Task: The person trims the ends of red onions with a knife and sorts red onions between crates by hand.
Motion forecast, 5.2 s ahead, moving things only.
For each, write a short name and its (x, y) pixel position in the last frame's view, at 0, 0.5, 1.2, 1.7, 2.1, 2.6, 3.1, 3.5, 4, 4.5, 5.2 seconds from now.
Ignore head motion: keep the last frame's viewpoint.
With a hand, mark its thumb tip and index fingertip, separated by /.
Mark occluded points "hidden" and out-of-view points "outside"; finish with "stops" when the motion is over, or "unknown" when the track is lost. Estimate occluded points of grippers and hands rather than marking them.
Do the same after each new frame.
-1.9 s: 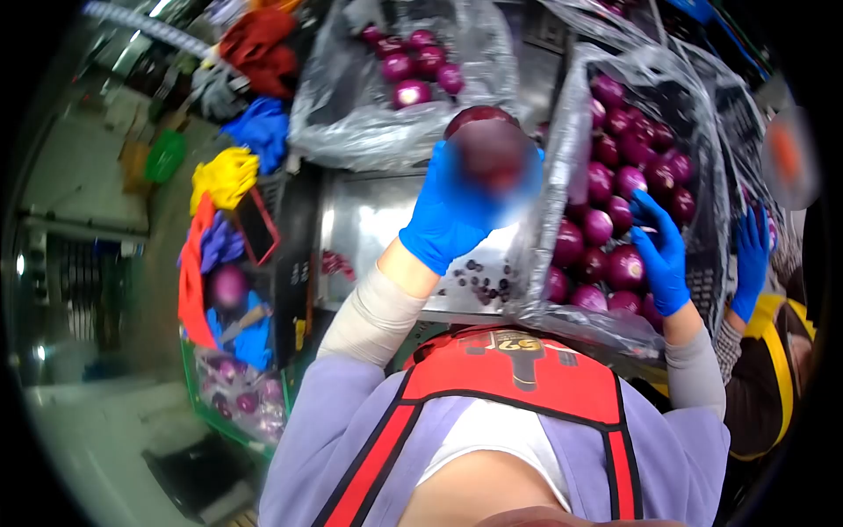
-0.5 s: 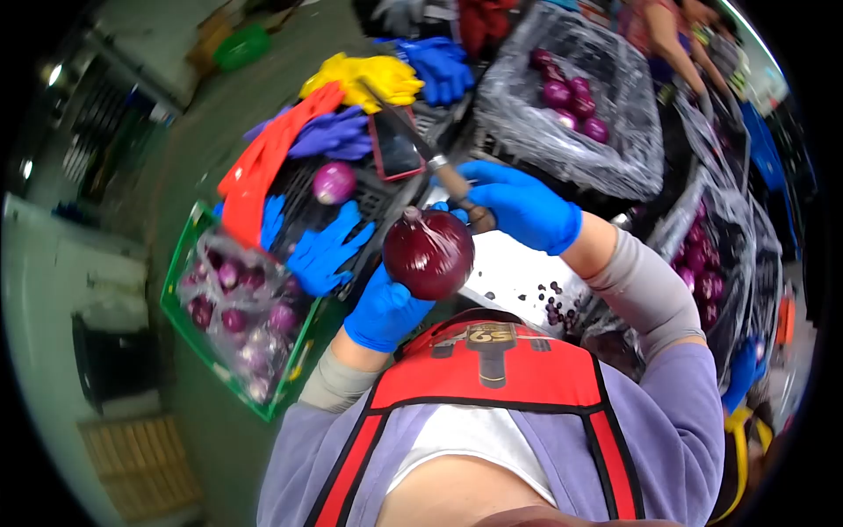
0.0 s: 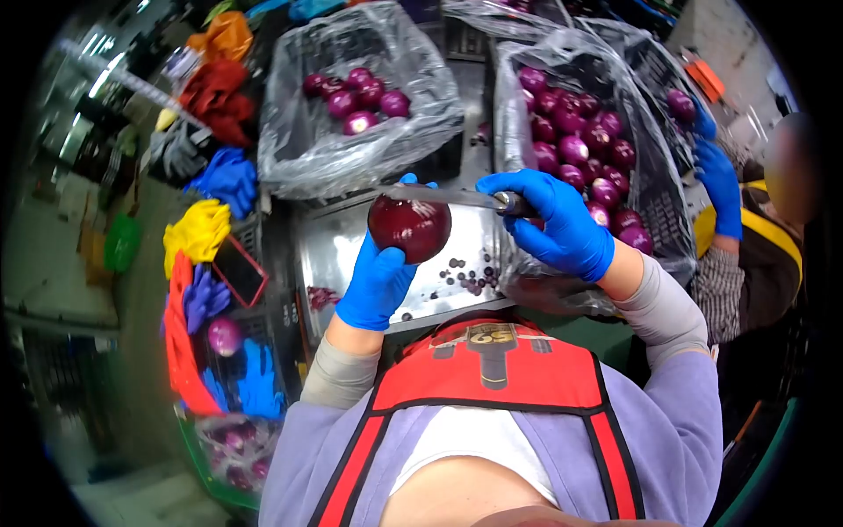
dark red onion: (408, 224) (522, 203) (535, 173) (524, 167) (531, 165) (536, 163) (524, 166) (516, 179) (512, 185) (434, 176) (309, 159)
kitchen knife: (454, 198) (478, 215) (504, 200) (506, 196) (505, 199) (504, 199) (501, 204) (492, 210) (486, 206) (504, 159) (391, 199)
left hand: (399, 252)/(409, 179) (536, 232)/(509, 168) (547, 186)/(526, 146) (506, 158)/(518, 145) (510, 144)/(533, 143) (503, 151)/(540, 148) (473, 137)/(541, 150) (473, 140)/(533, 160) (468, 141)/(530, 155) (368, 167)/(450, 140) (272, 163)/(319, 142)
right hand: (511, 220)/(489, 187) (569, 206)/(573, 174) (585, 190)/(581, 153) (584, 183)/(580, 148) (587, 179)/(579, 145) (586, 178)/(579, 145) (585, 177)/(575, 146) (579, 176)/(568, 145) (575, 172)/(564, 142) (559, 164)/(556, 140) (406, 244)/(405, 227)

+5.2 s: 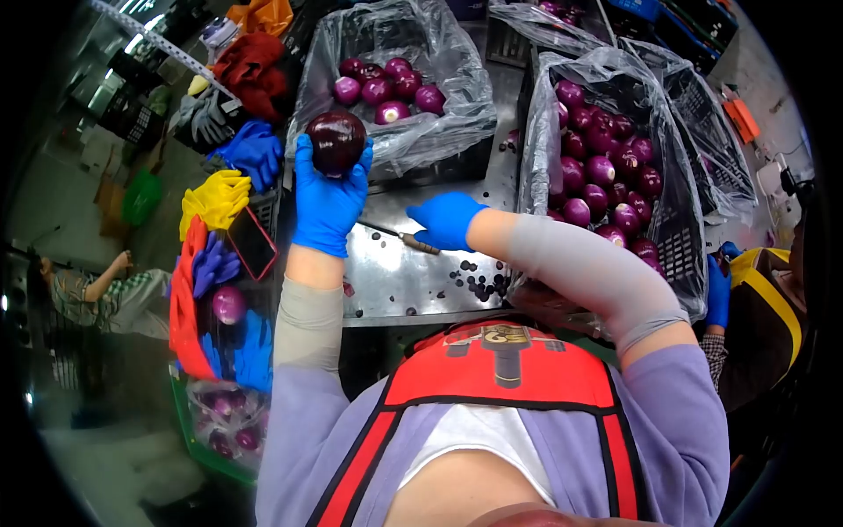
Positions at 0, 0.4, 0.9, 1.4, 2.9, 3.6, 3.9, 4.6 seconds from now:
dark red onion: (335, 142) (367, 76) hidden hidden hidden hidden hidden hidden
peeled red onion: (579, 246) (579, 246) (579, 246) (579, 246) (574, 245) (623, 170) (615, 173) (630, 151)
left hand: (297, 142)/(347, 127) (393, 80)/(353, 65) (359, 129)/(352, 123) (368, 141)/(360, 138) (602, 190)/(606, 155) (618, 204)/(609, 131) (626, 200)/(617, 133) (652, 173)/(635, 111)
right hand: (419, 239)/(421, 223) (615, 208)/(612, 177) (637, 228)/(636, 208) (605, 257)/(600, 219) (573, 264)/(566, 226) (650, 161)/(622, 153) (640, 159)/(604, 157) (655, 148)/(616, 139)

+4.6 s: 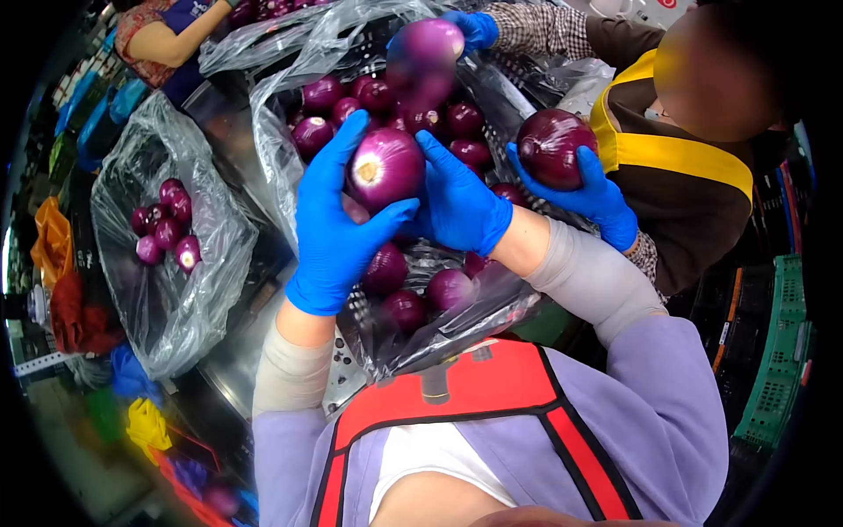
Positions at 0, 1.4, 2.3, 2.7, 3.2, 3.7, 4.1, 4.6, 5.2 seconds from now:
peeled red onion: (385, 169) (162, 282) (175, 297) stops
oval red onion: hidden (371, 183) (376, 196) (379, 215) (357, 202) (363, 196) (157, 196) (193, 228) (178, 206)
left hand: (420, 205)/(353, 115) (174, 297)/(151, 270) (121, 269)/(107, 264) (385, 250)/(384, 167) (307, 192)/(348, 176) (381, 246)/(334, 146) (177, 194)/(146, 184) (206, 238)/(199, 211) (193, 217)/(168, 193)
right hand: (422, 129)/(366, 154) (376, 220)/(373, 139) (390, 177)/(373, 163) (391, 159)/(354, 175) (371, 241)/(350, 154) (394, 157)/(358, 179) (395, 176)/(380, 186) (413, 224)/(392, 192) (392, 288)/(358, 245)

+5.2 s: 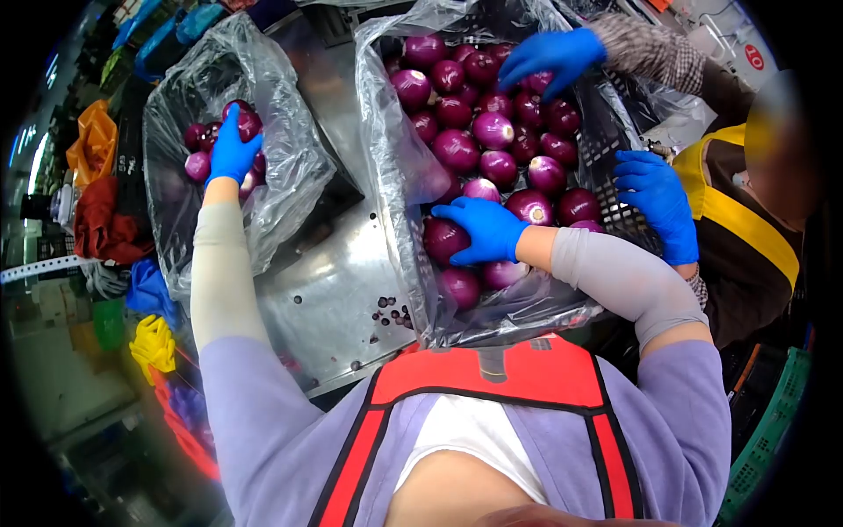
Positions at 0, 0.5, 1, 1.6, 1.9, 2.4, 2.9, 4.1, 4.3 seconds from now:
large purple onion: (447, 238) (467, 176) (469, 166) (511, 86) (587, 6) (628, 35) hidden hidden hidden
dark red onion: hidden hidden hidden hidden hidden (457, 173) (457, 173) (454, 119) (540, 29)
left hand: (260, 141)/(236, 111) (413, 225)/(362, 132) (498, 221)/(428, 111) (517, 193)/(436, 95) (494, 183)/(439, 101) (483, 179)/(432, 106) (460, 163)/(406, 105) (397, 139)/(371, 121) (430, 152)/(392, 116)
right hand: (459, 261)/(435, 209) (498, 175)/(473, 146) (524, 149)/(494, 156) (544, 85)/(508, 72) (595, 1)/(597, 10) (609, 32)/(647, 37) (610, 32)/(624, 33) (453, 163)/(452, 72) (538, 25)/(543, 11)

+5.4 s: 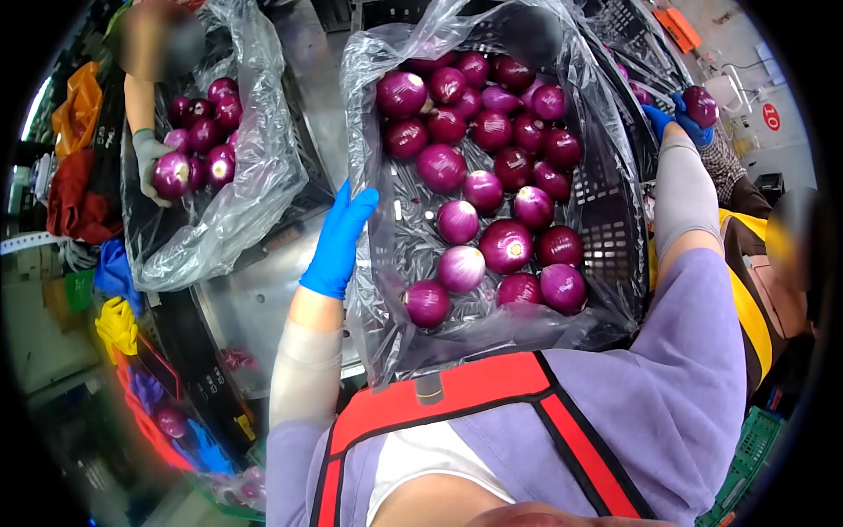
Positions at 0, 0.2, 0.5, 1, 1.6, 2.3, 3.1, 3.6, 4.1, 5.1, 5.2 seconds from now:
large round red onion: (400, 94) (400, 94) (400, 94) (405, 98) (396, 157) (327, 254) (351, 231) (320, 257) (169, 339) (188, 405) (191, 402)
left hand: (367, 194)/(365, 174) (367, 193)/(366, 173) (360, 190)/(373, 176) (355, 185)/(373, 177) (323, 221)/(322, 189) (296, 289)/(308, 198) (371, 288)/(299, 179) (350, 296)/(344, 210) (175, 376)/(165, 311) (167, 424)/(179, 367) (168, 418)/(187, 372)
right hand: (627, 105)/(637, 117) (631, 90)/(643, 99) (464, 71)/(460, 42) (409, 126)/(405, 71) (411, 199)/(402, 95) (448, 227)/(373, 206) (423, 211)/(367, 203) (351, 301)/(367, 195) (300, 446)/(262, 404) (296, 341)/(285, 317) (273, 320)/(265, 289)

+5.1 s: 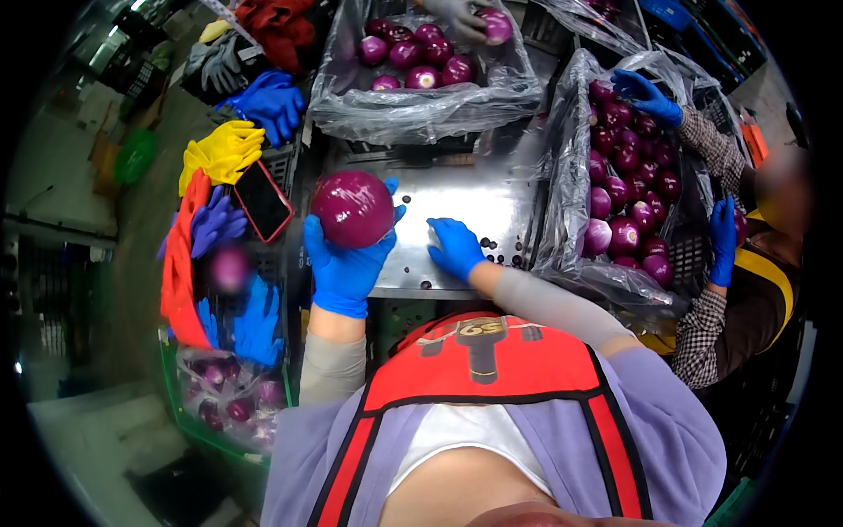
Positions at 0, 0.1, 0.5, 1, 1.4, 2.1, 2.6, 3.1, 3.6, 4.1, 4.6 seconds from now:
kitchen knife: (435, 161) (435, 161) (435, 161) (421, 174) (377, 143) (485, 208) (526, 196) (532, 191) (543, 185) (544, 196) (538, 195)
large round red onion: (352, 209) (353, 212) (324, 240) (307, 250) (337, 228) (475, 193) (524, 182) (527, 180) (534, 182) (534, 188) (539, 197)
left hand: (309, 212)/(356, 175) (297, 218)/(368, 182) (278, 250)/(345, 212) (264, 264)/(331, 225) (318, 268)/(330, 200) (508, 246)/(452, 130) (543, 235)/(506, 120) (549, 236)/(510, 121) (551, 236)/(521, 122) (539, 247)/(533, 122) (533, 262)/(548, 134)
right hand: (430, 248)/(430, 221) (416, 220)/(422, 190) (452, 177)/(452, 152) (436, 188)/(447, 180) (384, 191)/(386, 175) (537, 231)/(556, 223) (571, 227)/(584, 213) (572, 224)/(586, 210) (580, 210)/(594, 207) (587, 214)/(602, 209) (586, 211)/(603, 203)

